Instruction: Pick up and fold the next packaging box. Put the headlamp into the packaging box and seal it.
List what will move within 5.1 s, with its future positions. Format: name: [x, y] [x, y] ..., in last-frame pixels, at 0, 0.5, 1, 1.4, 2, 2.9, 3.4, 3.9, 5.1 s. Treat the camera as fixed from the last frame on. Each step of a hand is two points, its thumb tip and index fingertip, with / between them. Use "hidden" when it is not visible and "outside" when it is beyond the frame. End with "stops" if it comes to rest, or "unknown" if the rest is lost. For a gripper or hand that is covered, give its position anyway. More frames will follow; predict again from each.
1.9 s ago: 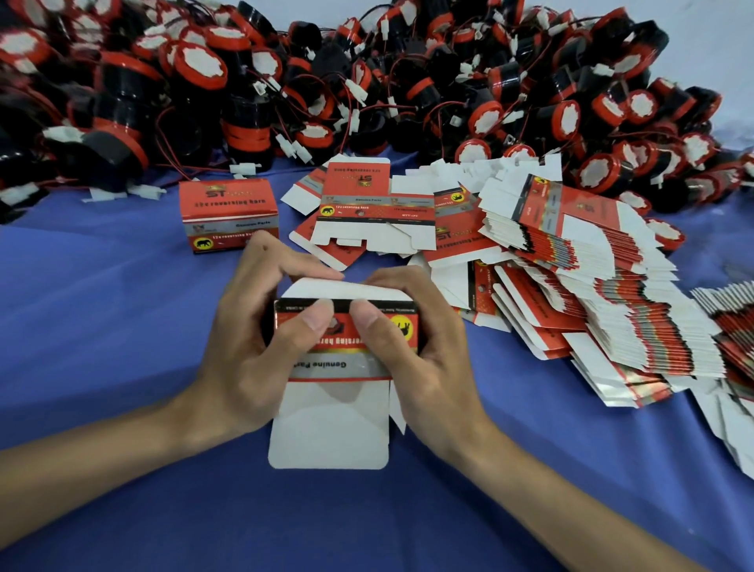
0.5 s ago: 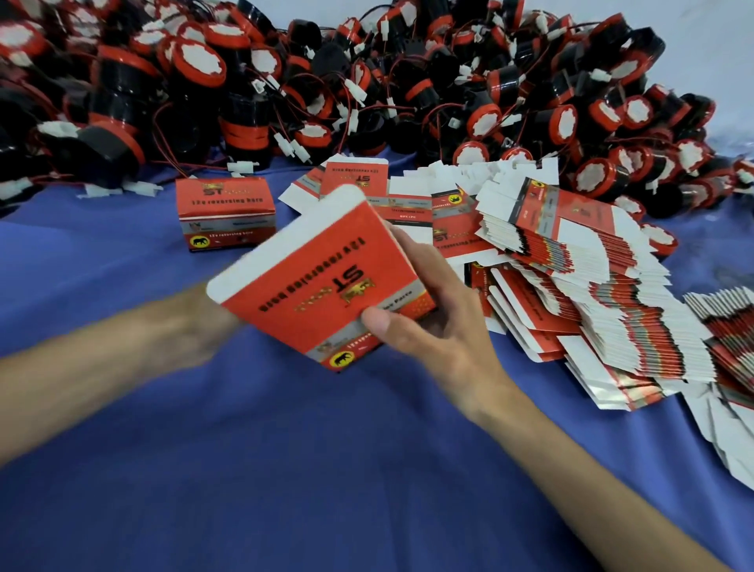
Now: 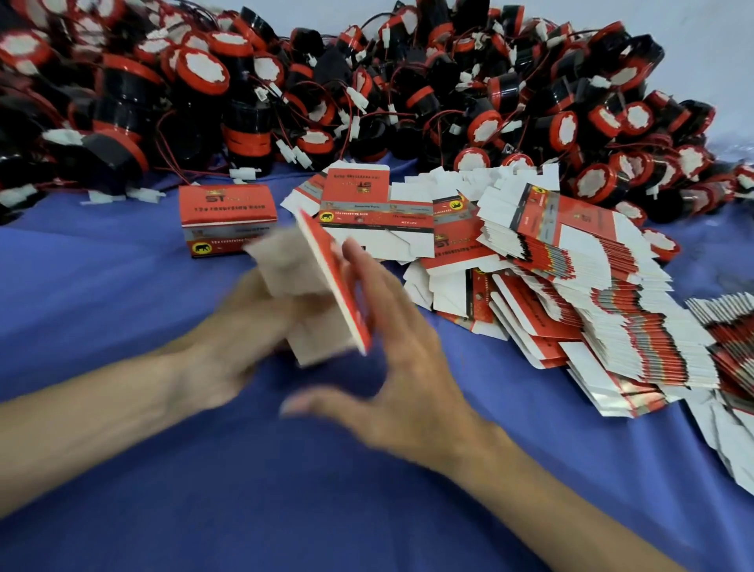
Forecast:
red cardboard packaging box: [312, 292] [380, 323] [364, 324] [370, 310] [378, 290] [367, 287] [369, 282] [377, 233] [371, 291]
black and red headlamp with wire: [247, 123] [247, 123] [275, 124] [349, 104] [463, 235] [374, 237] [366, 291] [309, 295] [309, 295]
closed red packaging box: [229, 218] [229, 218] [223, 235] [216, 256] stops
left hand: [347, 303]/[337, 299] [268, 146]/[244, 84] [270, 143]/[266, 104] [344, 74]/[334, 64] [401, 305]/[379, 247] [394, 313]/[376, 227] [384, 314]/[363, 234] [385, 317]/[382, 260] [356, 287]/[361, 274]
right hand: [285, 391]/[343, 241] [406, 293]/[445, 208] [412, 276]/[433, 211] [401, 279]/[400, 221] [417, 275]/[490, 199] [384, 292]/[398, 172] [391, 307]/[363, 282] [233, 278]/[261, 290] [396, 265]/[411, 279]

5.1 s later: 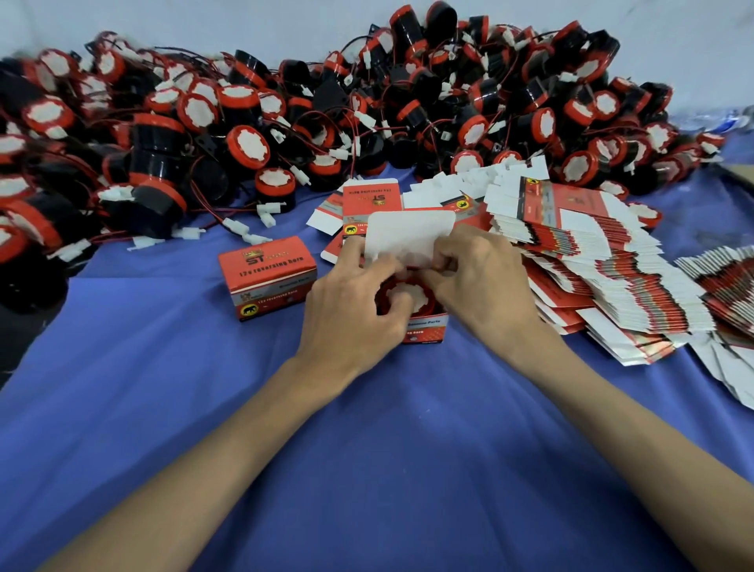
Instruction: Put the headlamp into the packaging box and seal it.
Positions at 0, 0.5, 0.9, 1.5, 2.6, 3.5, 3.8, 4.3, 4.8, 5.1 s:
red cardboard packaging box: [410, 289] [407, 293] [400, 285] [392, 287] [402, 302] [403, 304] [403, 308] [403, 300] [391, 297] [208, 284]
closed red packaging box: [269, 276] [269, 276] [269, 276] [269, 276] [269, 276] [269, 276] [269, 276] [269, 276] [269, 276] [184, 238]
left hand: [402, 287]/[401, 276] [405, 281]/[375, 272] [396, 289]/[388, 251] [373, 283]/[362, 256] [426, 288]/[410, 256] [386, 296]/[401, 267] [393, 295]/[404, 266] [402, 313]/[406, 263] [396, 302]/[387, 270] [298, 292]/[294, 271]
right hand: [427, 264]/[442, 274] [440, 291]/[421, 255] [427, 300]/[433, 289] [427, 283]/[439, 301] [443, 258]/[439, 219] [425, 293]/[423, 261] [425, 295]/[422, 265] [428, 300]/[425, 257] [467, 253]/[468, 221] [525, 233]/[556, 219]

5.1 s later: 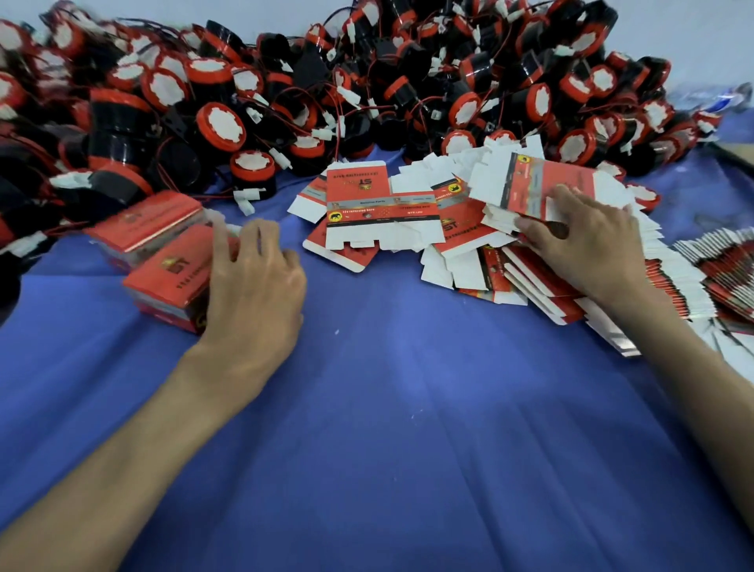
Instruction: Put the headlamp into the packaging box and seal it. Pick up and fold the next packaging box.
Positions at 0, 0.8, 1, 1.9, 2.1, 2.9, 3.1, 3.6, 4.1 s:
red cardboard packaging box: [542, 189] [368, 278] [374, 282] [373, 288] [380, 290] [439, 244] [390, 282] [399, 376] [372, 364]
left hand: [279, 286]/[274, 263] [349, 284]/[349, 242] [335, 289]/[363, 239] [361, 308]/[375, 275] [361, 305]/[376, 321] [431, 342]/[383, 217] [373, 262]/[343, 210] [398, 294]/[385, 284] [343, 289]/[350, 257]
right hand: [521, 218]/[552, 203] [442, 313]/[389, 265] [434, 329]/[396, 249] [391, 344]/[389, 245] [390, 363]/[406, 212] [417, 280]/[475, 174] [386, 319]/[412, 215] [430, 272]/[398, 275] [419, 281]/[424, 273]

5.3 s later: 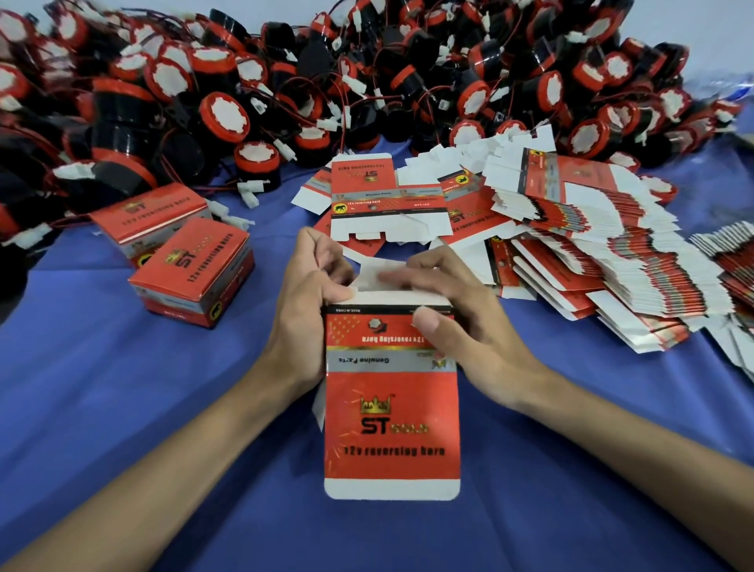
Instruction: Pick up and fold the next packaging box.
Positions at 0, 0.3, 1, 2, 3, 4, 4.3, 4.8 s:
red cardboard packaging box: [391, 372] [392, 369] [399, 336] [407, 329] [407, 358] [408, 343] [408, 340] [408, 334]
left hand: [343, 296]/[319, 265] [335, 300]/[314, 269] [401, 274]/[393, 272] [409, 274]/[386, 263] [403, 270]/[401, 290] [378, 258]/[371, 278] [368, 253]/[361, 278] [388, 256]/[373, 260]
right hand: [401, 298]/[375, 269] [410, 292]/[410, 311] [436, 254]/[441, 298] [436, 260]/[415, 262] [440, 256]/[426, 223] [405, 286]/[396, 280] [432, 266]/[417, 280] [427, 262]/[426, 274]

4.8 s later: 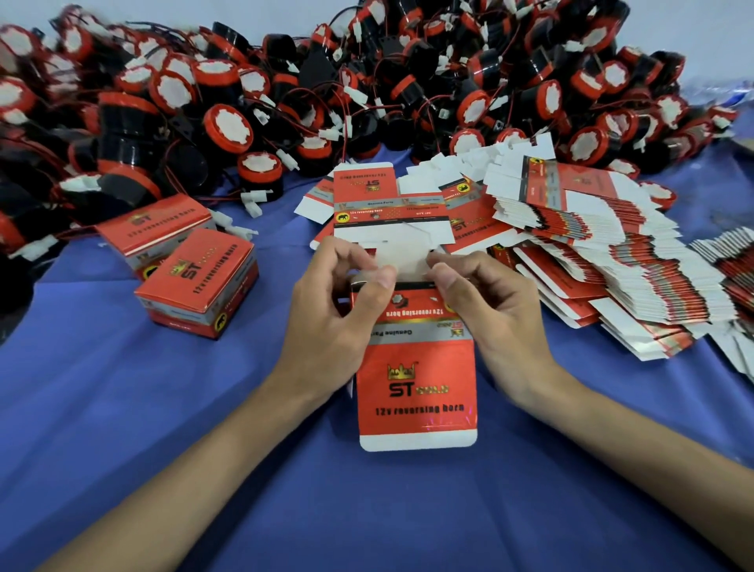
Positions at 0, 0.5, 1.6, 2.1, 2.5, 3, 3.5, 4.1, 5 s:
red cardboard packaging box: [412, 344] [415, 362] [419, 264] [409, 270] [403, 258] [405, 282] [389, 287] [329, 276] [331, 270]
left hand: [392, 267]/[377, 270] [392, 270]/[389, 297] [369, 239]/[401, 238] [370, 260]/[376, 230] [380, 268]/[395, 254] [382, 282]/[392, 263] [362, 290]/[381, 269] [313, 280]/[310, 260] [310, 272]/[310, 252]
right hand: [430, 272]/[430, 284] [433, 279]/[413, 305] [430, 270]/[423, 252] [455, 269]/[411, 264] [395, 298]/[427, 228] [420, 295]/[430, 241] [390, 311]/[396, 265] [368, 130]/[355, 189] [336, 109]/[340, 87]

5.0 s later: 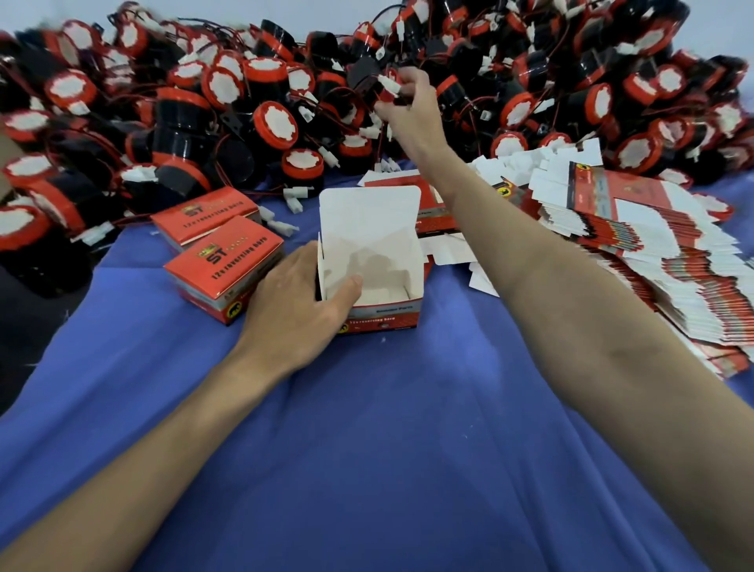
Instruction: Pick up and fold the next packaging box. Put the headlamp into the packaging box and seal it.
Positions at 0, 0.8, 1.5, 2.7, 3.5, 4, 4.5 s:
red cardboard packaging box: [372, 269] [369, 271] [375, 269] [380, 280] [368, 283] [380, 304] [387, 290]
black and red headlamp with wire: [364, 76] [530, 321] [508, 336] [390, 207] [396, 276] [379, 298] [399, 291]
left hand: [354, 271]/[351, 250] [354, 273]/[344, 252] [385, 274]/[352, 239] [392, 300]/[332, 192] [400, 298]/[338, 210] [413, 312]/[385, 247] [383, 283]/[343, 259]
right hand: [380, 108]/[384, 86] [588, 146]/[593, 147] [480, 351]/[476, 297] [398, 178]/[366, 141] [374, 281]/[359, 255] [322, 259]/[330, 169] [400, 220]/[398, 220]

